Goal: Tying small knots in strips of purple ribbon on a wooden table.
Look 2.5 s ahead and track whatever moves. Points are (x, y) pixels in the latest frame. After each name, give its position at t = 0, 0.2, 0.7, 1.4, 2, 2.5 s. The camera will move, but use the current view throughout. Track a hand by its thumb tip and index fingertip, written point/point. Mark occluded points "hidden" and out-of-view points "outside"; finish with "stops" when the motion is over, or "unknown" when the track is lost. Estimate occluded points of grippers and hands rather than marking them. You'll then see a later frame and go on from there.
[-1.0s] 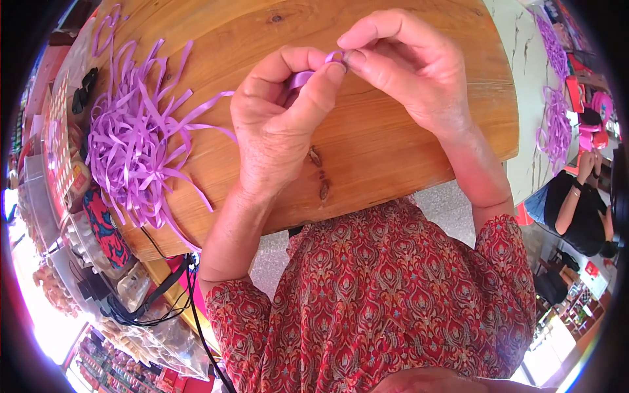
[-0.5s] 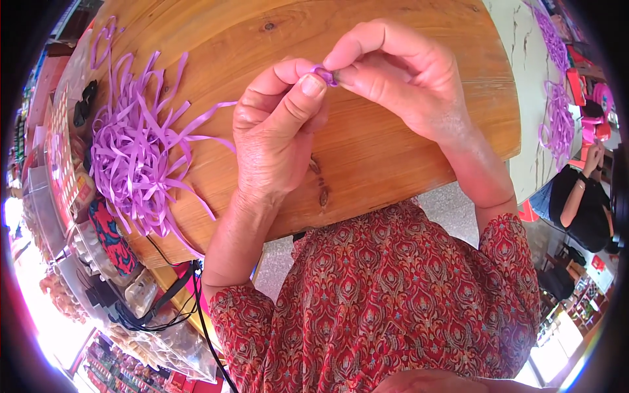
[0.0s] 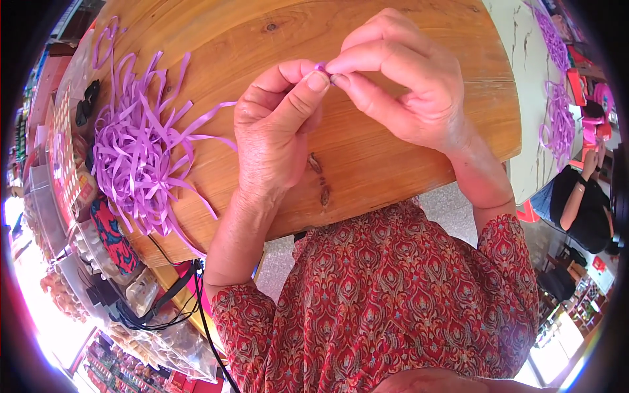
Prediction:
purple ribbon strip: (322, 70) (332, 73) (324, 72) (334, 72) (335, 72) (338, 78)
left hand: (315, 80)/(317, 70) (322, 79)/(323, 70) (313, 78)/(321, 70) (330, 86)/(330, 70) (318, 86)/(323, 75) (320, 88)/(326, 80)
right hand: (351, 72)/(344, 62) (345, 79)/(352, 62) (347, 68)/(338, 56) (351, 70)/(349, 64) (356, 61)/(352, 55) (339, 97)/(330, 54)

